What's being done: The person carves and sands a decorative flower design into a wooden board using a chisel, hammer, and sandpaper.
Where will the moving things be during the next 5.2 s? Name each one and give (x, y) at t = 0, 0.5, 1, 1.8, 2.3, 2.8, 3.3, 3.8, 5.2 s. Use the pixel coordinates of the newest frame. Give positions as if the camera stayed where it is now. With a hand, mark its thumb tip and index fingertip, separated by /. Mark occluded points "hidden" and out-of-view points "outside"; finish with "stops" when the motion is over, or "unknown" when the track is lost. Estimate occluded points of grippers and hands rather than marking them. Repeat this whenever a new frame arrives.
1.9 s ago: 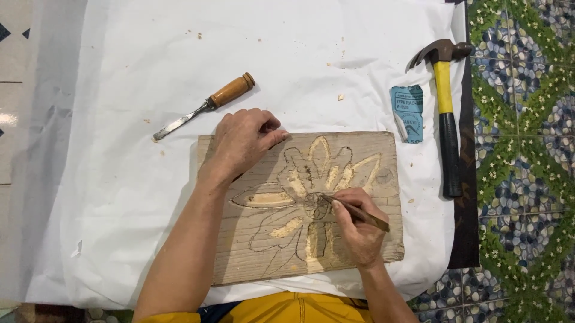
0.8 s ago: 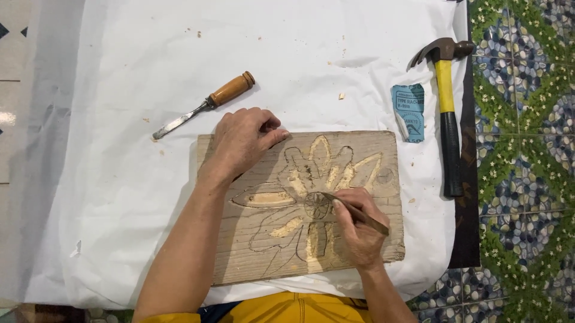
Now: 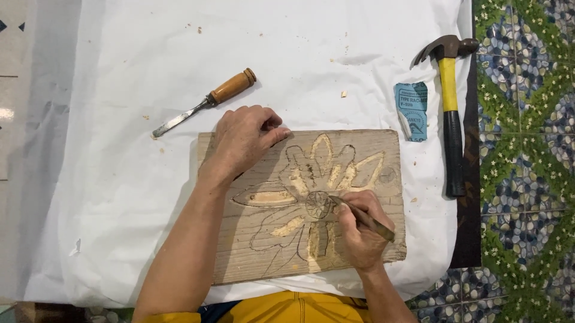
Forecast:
thin flat metal carving chisel: (362, 216) (377, 224) (368, 232) (368, 231) (376, 222) (363, 233) (360, 237) (363, 239) (352, 234)
right hand: (342, 207)/(344, 204) (356, 216)/(359, 213) (345, 224)/(347, 222) (343, 220)/(345, 217) (351, 214)/(355, 208) (337, 225)/(341, 222) (336, 225)/(338, 222) (339, 223)/(345, 224) (326, 220)/(330, 218)

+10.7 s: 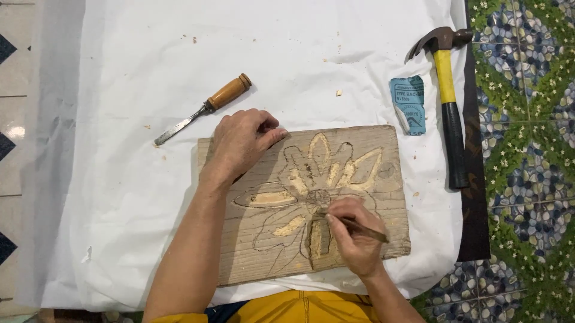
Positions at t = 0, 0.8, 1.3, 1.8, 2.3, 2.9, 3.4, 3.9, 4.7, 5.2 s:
thin flat metal carving chisel: (354, 225) (351, 229) (355, 225) (349, 227) (345, 227) (357, 225) (344, 225) (347, 221) (351, 218) (343, 211)
right hand: (328, 219)/(329, 220) (326, 221)/(326, 222) (330, 219)/(333, 218) (324, 220)/(326, 220) (319, 224)/(319, 219) (331, 220)/(334, 218) (318, 222)/(319, 218) (321, 219)/(323, 214) (322, 218)/(324, 215) (316, 211)/(315, 203)

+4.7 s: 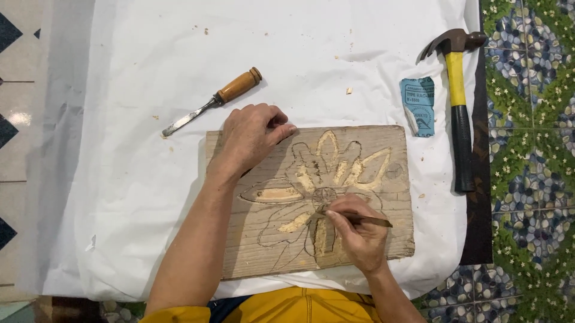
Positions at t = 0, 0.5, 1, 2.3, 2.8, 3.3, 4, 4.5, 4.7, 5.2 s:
thin flat metal carving chisel: (357, 218) (349, 211) (353, 208) (352, 204) (348, 207) (356, 202) (349, 210) (353, 209) (360, 208) (354, 207)
right hand: (327, 217)/(329, 214) (321, 209)/(321, 201) (329, 207)/(329, 200) (326, 196)/(325, 195) (321, 197)/(322, 196) (330, 195)/(332, 193) (325, 200)/(324, 198) (332, 196)/(329, 194) (335, 198)/(334, 199) (333, 195)/(332, 193)

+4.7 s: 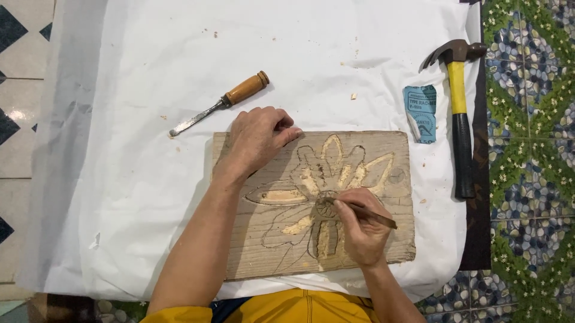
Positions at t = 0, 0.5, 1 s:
thin flat metal carving chisel: (361, 211) (355, 210) (346, 221)
right hand: (336, 200)/(336, 202) (335, 197)/(334, 196) (324, 213)/(321, 213)

